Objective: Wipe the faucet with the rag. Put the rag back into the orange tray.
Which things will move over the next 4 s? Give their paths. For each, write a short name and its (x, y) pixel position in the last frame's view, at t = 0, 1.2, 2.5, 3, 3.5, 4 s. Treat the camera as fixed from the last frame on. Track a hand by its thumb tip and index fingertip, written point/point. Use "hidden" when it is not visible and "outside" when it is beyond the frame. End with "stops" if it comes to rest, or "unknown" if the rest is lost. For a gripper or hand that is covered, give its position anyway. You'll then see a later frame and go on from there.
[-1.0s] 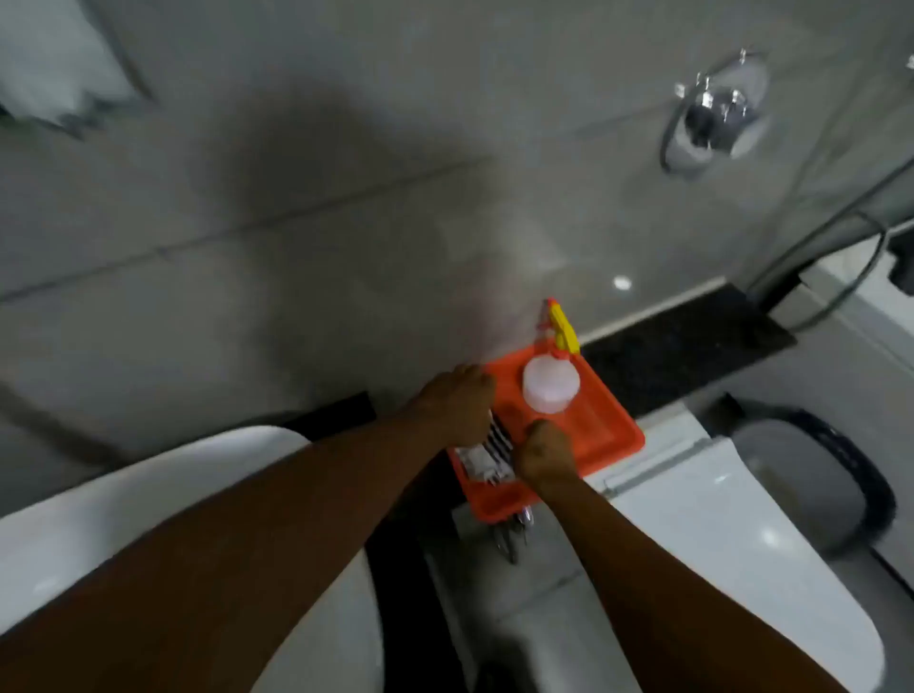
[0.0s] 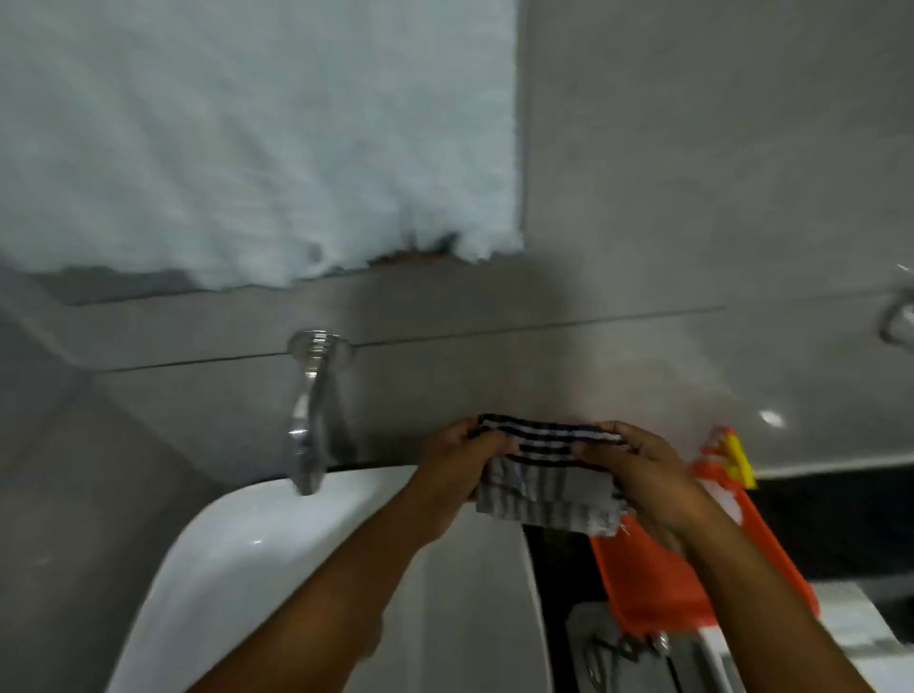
black and white striped rag: (550, 472) (338, 351) (327, 350) (311, 449) (380, 525) (624, 525)
left hand: (514, 449)/(518, 441) (335, 361)/(311, 358) (329, 361)/(301, 365) (331, 462)/(283, 450) (338, 523)/(385, 498) (612, 492)/(611, 473)
right hand: (574, 454)/(567, 437) (409, 351)/(406, 292) (407, 359)/(408, 297) (396, 365)/(410, 296) (387, 488)/(391, 495) (633, 555)/(620, 548)

